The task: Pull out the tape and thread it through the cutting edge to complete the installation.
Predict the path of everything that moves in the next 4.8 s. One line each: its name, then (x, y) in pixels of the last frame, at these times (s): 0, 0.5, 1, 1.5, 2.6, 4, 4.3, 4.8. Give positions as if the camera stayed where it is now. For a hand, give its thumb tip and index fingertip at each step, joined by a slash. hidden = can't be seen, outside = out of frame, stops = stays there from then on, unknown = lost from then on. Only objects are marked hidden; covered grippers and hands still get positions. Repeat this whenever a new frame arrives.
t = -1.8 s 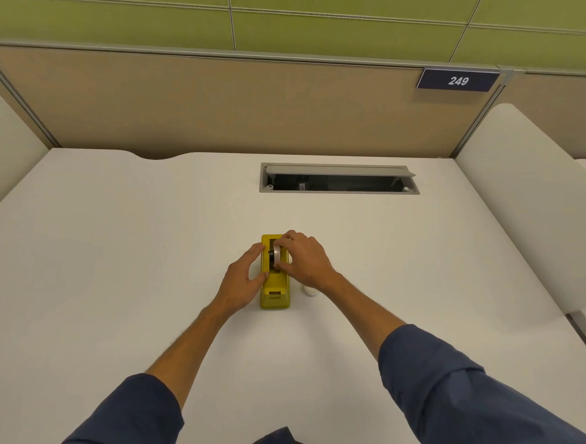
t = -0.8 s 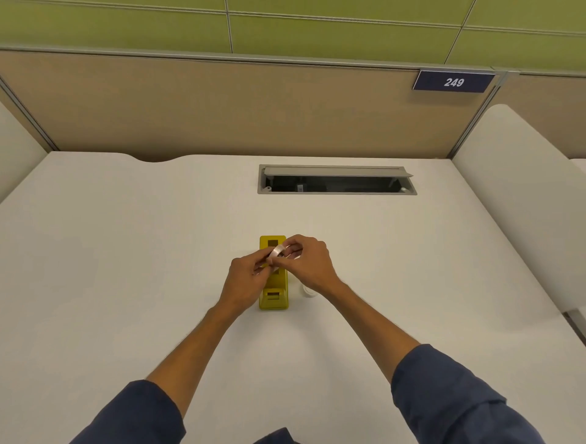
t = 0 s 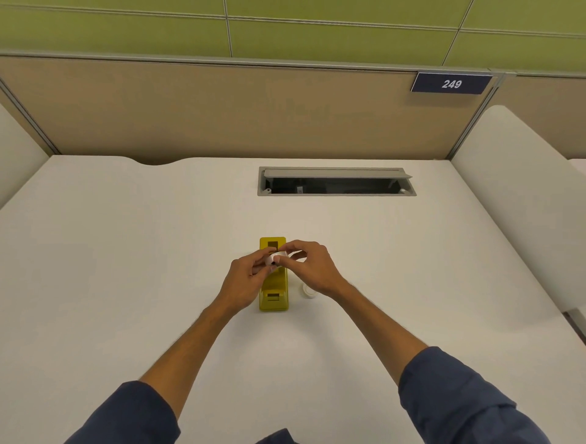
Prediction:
small roll of clear tape: (277, 259) (276, 261) (276, 258) (275, 247) (272, 249) (273, 260) stops

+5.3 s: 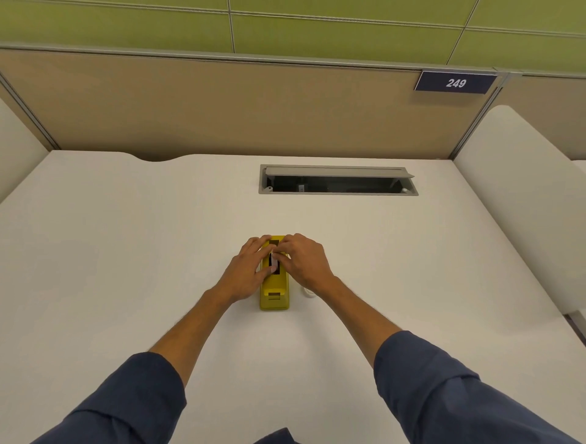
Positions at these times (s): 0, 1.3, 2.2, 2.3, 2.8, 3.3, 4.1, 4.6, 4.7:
left hand: (276, 264)/(276, 242) (277, 262)/(279, 244) (268, 269)/(269, 242) (268, 269)/(269, 242) (268, 269)/(267, 243) (265, 282)/(270, 277) (266, 296)/(269, 286) stops
right hand: (275, 249)/(271, 251) (277, 254)/(274, 250) (274, 275)/(275, 271) (274, 277)/(274, 273) (277, 284)/(280, 284) (278, 289)/(280, 288) (277, 296)/(278, 294) (276, 306)/(279, 301) (276, 307)/(278, 301)

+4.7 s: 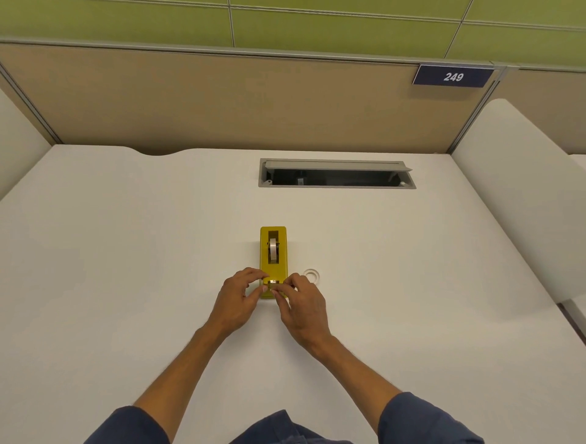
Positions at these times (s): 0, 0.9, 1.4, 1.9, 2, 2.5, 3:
right hand: (275, 294)/(277, 289) (276, 298)/(277, 290) (277, 288)/(286, 280) stops

